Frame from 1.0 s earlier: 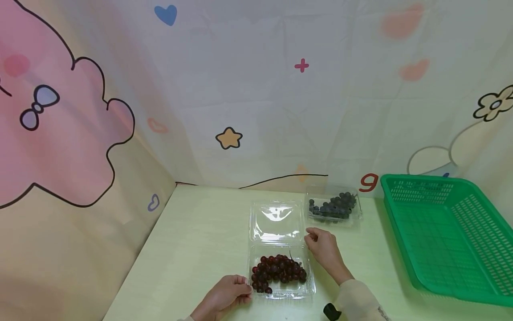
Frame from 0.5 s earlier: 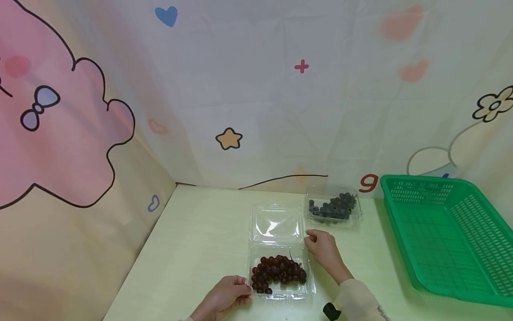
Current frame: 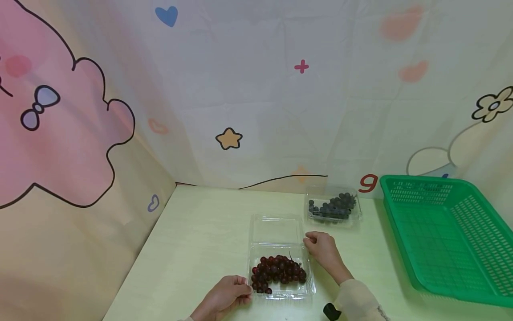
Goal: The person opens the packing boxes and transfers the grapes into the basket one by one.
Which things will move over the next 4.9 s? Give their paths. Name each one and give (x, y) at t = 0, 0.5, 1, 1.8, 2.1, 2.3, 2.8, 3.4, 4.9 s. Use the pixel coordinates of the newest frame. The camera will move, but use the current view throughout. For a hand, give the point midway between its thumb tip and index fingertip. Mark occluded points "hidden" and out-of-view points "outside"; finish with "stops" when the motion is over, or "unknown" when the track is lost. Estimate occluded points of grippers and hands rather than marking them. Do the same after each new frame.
left hand: (254, 280) (254, 280) (254, 277) (247, 248) (248, 245) (251, 247) (252, 251) stops
right hand: (305, 232) (305, 232) (305, 232) (306, 231) (305, 232) (305, 231) (305, 231) (305, 231) (295, 246)

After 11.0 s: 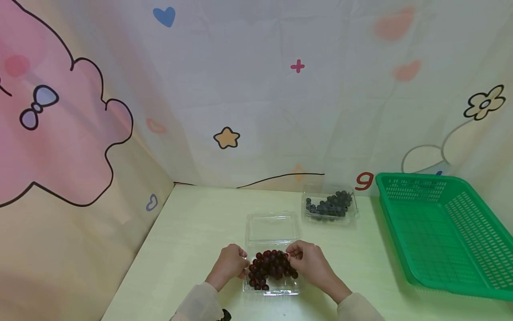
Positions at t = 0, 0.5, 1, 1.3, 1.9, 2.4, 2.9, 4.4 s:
bunch of red grapes: (272, 267) (274, 266) (281, 260) (281, 257) (285, 250) (292, 247) (302, 245) (335, 242)
right hand: (289, 251) (285, 243) (284, 237) (284, 236) (287, 229) (295, 225) (305, 223) (341, 219)

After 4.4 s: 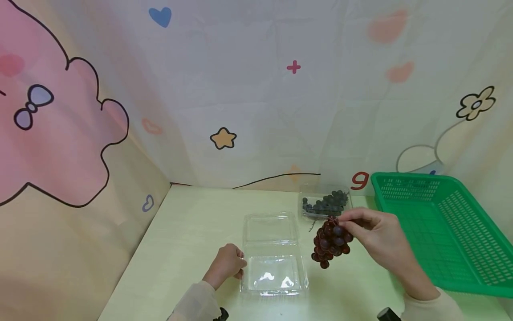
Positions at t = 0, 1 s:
bunch of red grapes: (331, 241) (373, 239)
right hand: (337, 218) (382, 215)

